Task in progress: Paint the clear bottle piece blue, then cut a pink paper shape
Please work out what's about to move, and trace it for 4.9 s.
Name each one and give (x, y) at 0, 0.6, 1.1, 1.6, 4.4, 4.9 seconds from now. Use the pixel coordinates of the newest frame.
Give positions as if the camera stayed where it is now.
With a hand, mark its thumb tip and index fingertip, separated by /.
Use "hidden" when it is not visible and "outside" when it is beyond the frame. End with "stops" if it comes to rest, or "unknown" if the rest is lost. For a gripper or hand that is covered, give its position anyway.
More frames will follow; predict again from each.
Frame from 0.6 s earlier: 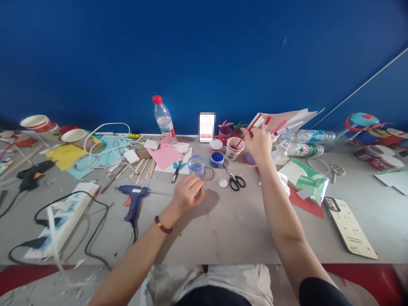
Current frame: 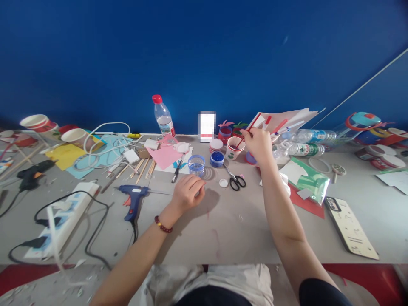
white lid of blue paint jar: (182, 147) (182, 147) (182, 147) (182, 147) (176, 141) (218, 144)
right hand: (243, 131)/(244, 140) (243, 129)/(243, 139) (244, 129)/(245, 138) (244, 129)/(248, 139) (182, 148)/(174, 140) (217, 151)/(223, 139)

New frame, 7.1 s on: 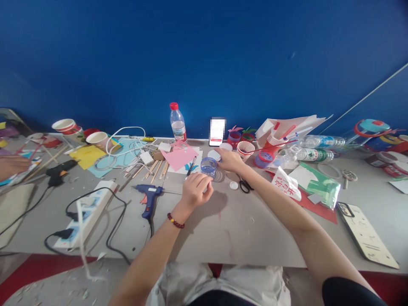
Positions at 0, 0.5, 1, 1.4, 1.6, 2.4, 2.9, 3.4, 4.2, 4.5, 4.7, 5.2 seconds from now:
red paintbrush: hidden hidden hidden hidden hidden hidden (304, 134) (289, 136) (273, 137) (279, 138) (276, 143) (276, 143)
white lid of blue paint jar: (214, 155) (206, 145) stops
blue paint jar: (215, 160) (206, 151) stops
white lid with red paint inside: (226, 146) (225, 145) (225, 145) (231, 151) (231, 164) (217, 158) stops
left hand: (207, 182)/(213, 182) (208, 182)/(213, 181) (208, 182)/(213, 181) (208, 182)/(213, 182) (210, 183)/(215, 183) (210, 185)/(215, 184) (205, 180)/(210, 178) (201, 175)/(204, 171) (203, 177)/(207, 174) (212, 183)/(217, 179) (204, 185)/(208, 178) (143, 225)/(142, 217)
right hand: (215, 162)/(215, 149) (208, 154)/(209, 142) (223, 159)/(221, 150) (226, 159)/(227, 144) (227, 172)/(228, 156) (217, 166)/(211, 152) (297, 137)/(297, 136) unknown

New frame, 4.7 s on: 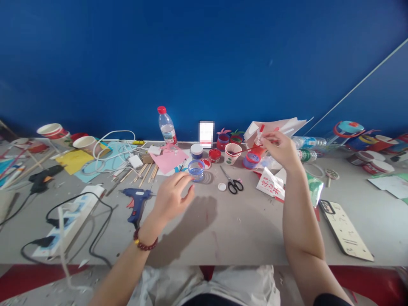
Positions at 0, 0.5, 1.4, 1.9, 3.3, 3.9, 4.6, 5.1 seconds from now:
clear bottle piece with blue rim: (196, 170) (196, 170) (196, 170) (197, 171) (251, 174) (267, 182) (270, 185) (270, 184)
left hand: (190, 187)/(194, 180) (129, 230)/(127, 222) (137, 221)/(136, 213) (137, 221)/(134, 213) (132, 225)/(128, 215) stops
right hand: (260, 140)/(261, 138) (282, 136)/(280, 129) (213, 168)/(210, 158) (206, 173)/(205, 156) (245, 182)/(262, 162) (260, 189)/(280, 169) (263, 191)/(285, 172) (270, 191)/(293, 170)

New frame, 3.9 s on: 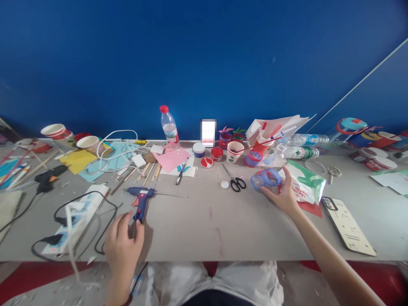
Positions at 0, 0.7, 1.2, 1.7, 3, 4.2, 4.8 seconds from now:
red and blue painted bottle piece: (254, 157) (254, 157) (254, 157) (254, 157) hidden (207, 173) (204, 172)
right hand: (263, 187)/(283, 166) (266, 189)/(287, 169) (273, 189)/(296, 167) (265, 157)/(262, 158) unknown

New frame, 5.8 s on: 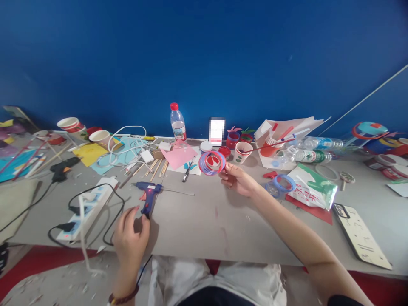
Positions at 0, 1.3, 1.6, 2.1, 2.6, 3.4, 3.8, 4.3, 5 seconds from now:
red and blue painted bottle piece: (212, 162) (202, 165) stops
pink paper sheet: (179, 156) (179, 156) (179, 156) (179, 156) (184, 154) (183, 153) (159, 147) (226, 209) (225, 211)
left hand: (144, 216)/(140, 207) (143, 216)/(139, 207) (141, 219)/(137, 209) (162, 181)/(162, 174) (179, 169)/(176, 161) (173, 162)/(172, 164) (157, 155)/(156, 158) (215, 225)/(225, 225) (176, 167)/(180, 167)
right hand: (225, 165)/(227, 170) (214, 166)/(206, 162) (236, 167)/(229, 159) (247, 157)/(231, 164) (254, 167)/(237, 176) (245, 171)/(254, 180) (242, 166)/(242, 178) (262, 179)/(262, 188) (241, 223)/(232, 211)

